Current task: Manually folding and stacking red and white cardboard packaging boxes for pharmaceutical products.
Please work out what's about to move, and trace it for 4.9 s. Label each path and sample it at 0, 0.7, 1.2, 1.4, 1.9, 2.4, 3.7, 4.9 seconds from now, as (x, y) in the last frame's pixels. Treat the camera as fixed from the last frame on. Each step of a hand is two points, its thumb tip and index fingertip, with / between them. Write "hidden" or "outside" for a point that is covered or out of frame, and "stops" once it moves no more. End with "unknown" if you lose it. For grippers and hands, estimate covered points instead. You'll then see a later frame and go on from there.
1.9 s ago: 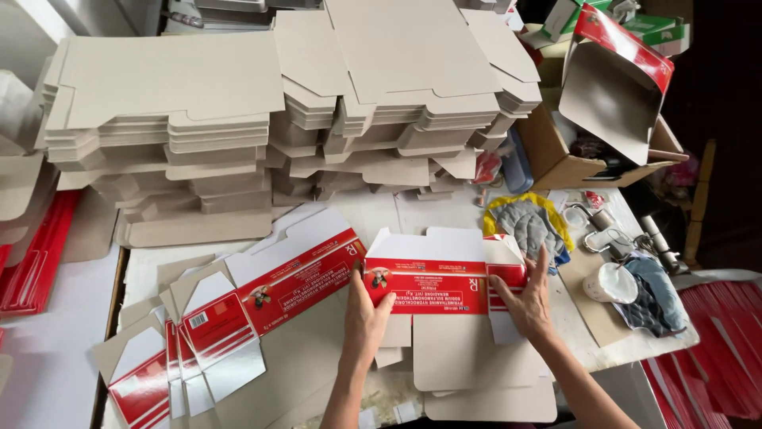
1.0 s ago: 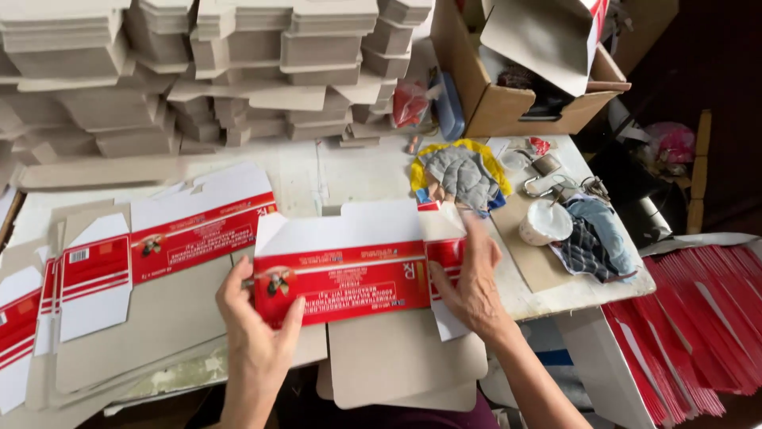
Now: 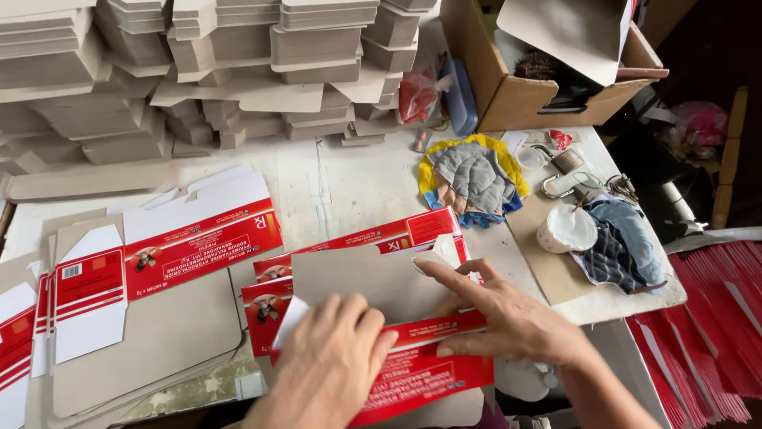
red and white cardboard carton: (387, 352) (405, 344) (405, 338) (360, 332) (367, 334) (396, 352) (396, 354) (364, 295)
left hand: (391, 326)/(372, 318) (426, 324)/(409, 322) (404, 320)/(389, 326) (333, 295)/(326, 296) (351, 309)/(344, 291) (404, 316)/(404, 285) (456, 366)/(460, 324) (327, 281)/(340, 230)
right hand: (437, 354)/(421, 252) (379, 287)/(329, 222) (464, 250)/(461, 194) (433, 261)/(447, 214) (447, 247)/(459, 207) (464, 374)/(524, 267) (492, 369)/(538, 282) (419, 243)/(428, 202)

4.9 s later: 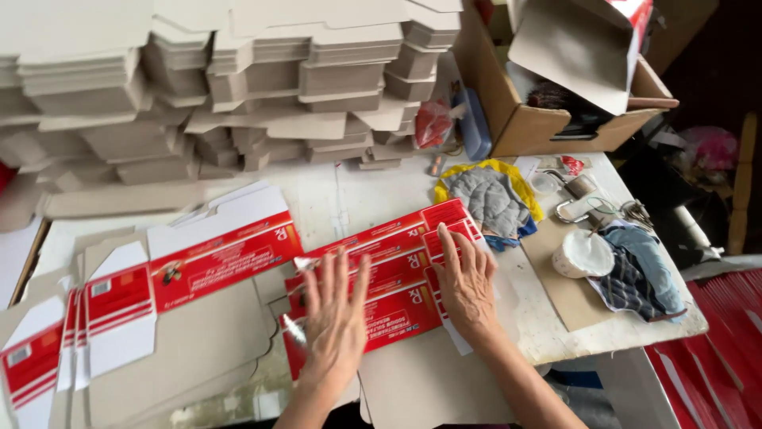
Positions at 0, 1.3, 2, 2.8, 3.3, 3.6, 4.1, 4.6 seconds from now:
red and white cardboard carton: (383, 319) hidden (319, 355) stops
red and white cardboard carton: (196, 280) (381, 320) (478, 309) (397, 333) (409, 341) (420, 338) (424, 352) (411, 347)
left hand: (347, 305)/(359, 255) (381, 288)/(374, 263) (361, 289)/(345, 251) (284, 313)/(311, 293) (363, 341)/(316, 297) (379, 348)/(317, 307) (374, 352)/(317, 309) (375, 359)/(327, 312)
right hand: (436, 268)/(445, 229) (491, 271)/(502, 198) (583, 279)/(587, 197) (443, 288)/(471, 222) (449, 309)/(482, 248) (484, 289)/(528, 225) (504, 294)/(521, 238) (577, 259)/(563, 243)

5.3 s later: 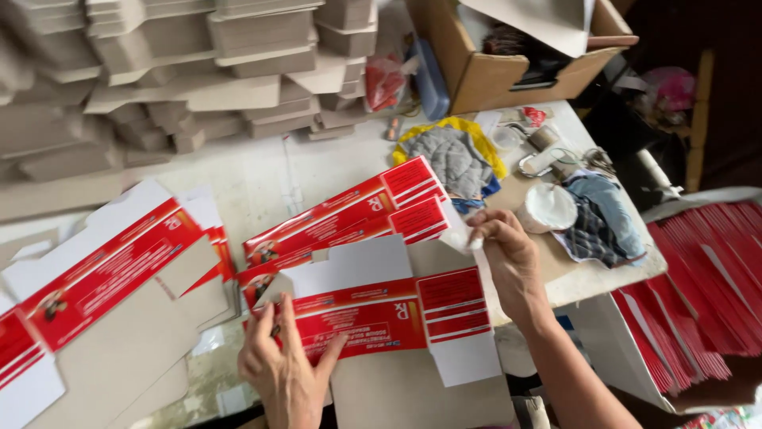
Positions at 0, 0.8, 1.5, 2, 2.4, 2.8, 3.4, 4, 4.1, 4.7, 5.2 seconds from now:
red and white cardboard carton: (381, 324) (308, 358) (368, 355) (392, 357) (411, 354) (366, 327) (239, 408) stops
red and white cardboard carton: (89, 304) (89, 304) (89, 304) (89, 304) (89, 304) (89, 304) (73, 305) (79, 293) (73, 296) (425, 286) (434, 301)
left hand: (342, 338)/(281, 299) (340, 319)/(329, 275) (405, 359)/(383, 357) (428, 334)/(405, 332) (402, 329)/(387, 334) (331, 308)/(338, 285) (343, 305)/(348, 279) (349, 305)/(339, 279) (346, 304)/(340, 279) (282, 283)/(273, 251) (335, 291)/(315, 254)
right hand: (478, 243)/(467, 241) (434, 284)/(476, 227) (415, 322)/(388, 225) (431, 274)/(393, 197) (464, 249)/(475, 197) (425, 254)/(417, 214) (140, 275)/(125, 193) (183, 230)/(183, 151) (176, 229)/(188, 148) (536, 264)/(578, 147) (478, 302)/(498, 188)

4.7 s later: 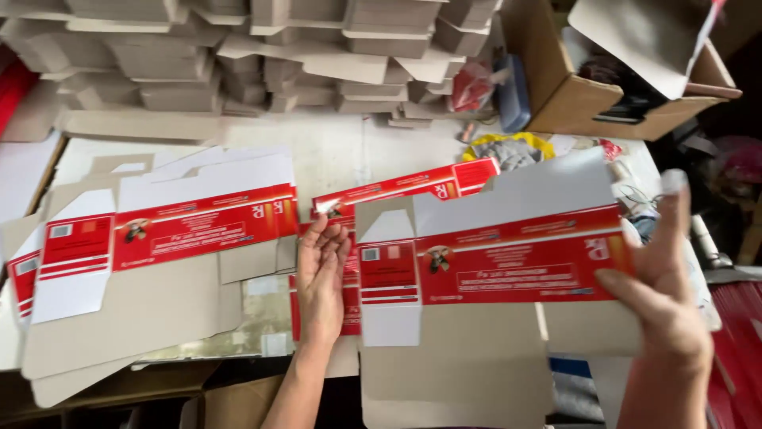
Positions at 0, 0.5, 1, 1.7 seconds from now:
red and white cardboard carton: (488, 276) (499, 291) (439, 287) (403, 303)
left hand: (339, 250)/(334, 219) (394, 265)/(375, 229) (345, 254)/(362, 230) (321, 283)/(290, 222)
right hand: (605, 277)/(670, 171) (551, 298)/(581, 196) (493, 267)/(528, 195) (458, 278)/(493, 227)

